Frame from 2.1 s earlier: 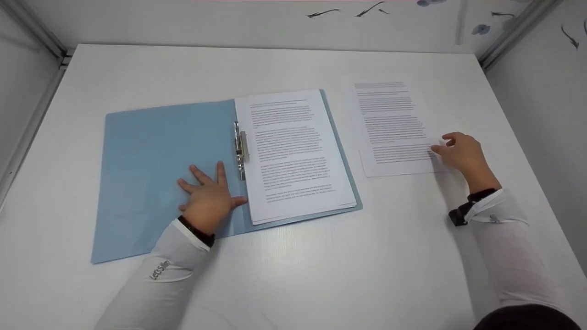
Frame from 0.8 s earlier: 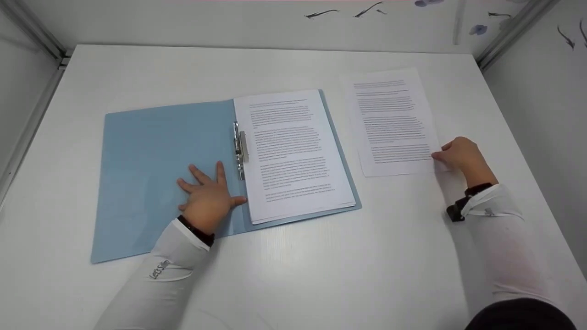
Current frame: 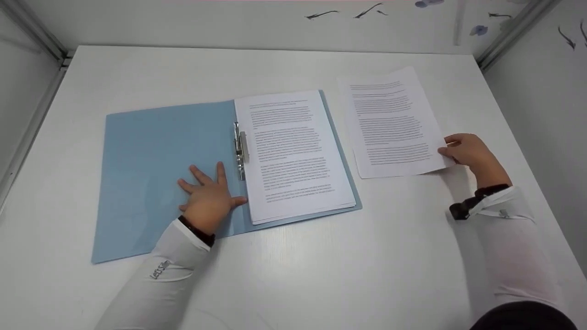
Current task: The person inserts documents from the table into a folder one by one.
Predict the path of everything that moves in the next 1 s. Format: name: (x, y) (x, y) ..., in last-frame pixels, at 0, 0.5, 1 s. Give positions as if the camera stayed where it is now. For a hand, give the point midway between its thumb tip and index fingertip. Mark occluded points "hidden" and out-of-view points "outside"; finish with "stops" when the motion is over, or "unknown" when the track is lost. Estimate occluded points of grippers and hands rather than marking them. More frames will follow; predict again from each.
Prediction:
printed paper sheet: (392, 124) (397, 106) (368, 102)
right hand: (444, 147) (450, 133) (422, 135)

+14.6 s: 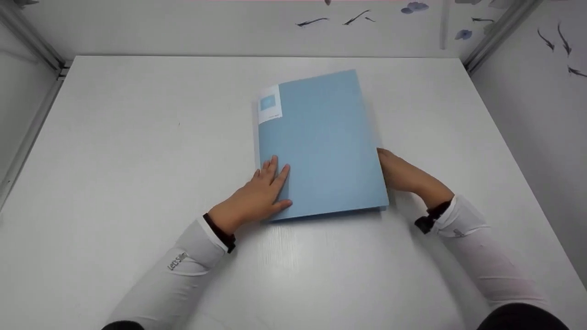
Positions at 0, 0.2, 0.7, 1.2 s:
light blue folder: (319, 147) (319, 151) (319, 151) (308, 132)
left hand: (294, 185) (296, 187) (299, 198) (290, 181)
right hand: (371, 163) (383, 156) (345, 200) (339, 180)

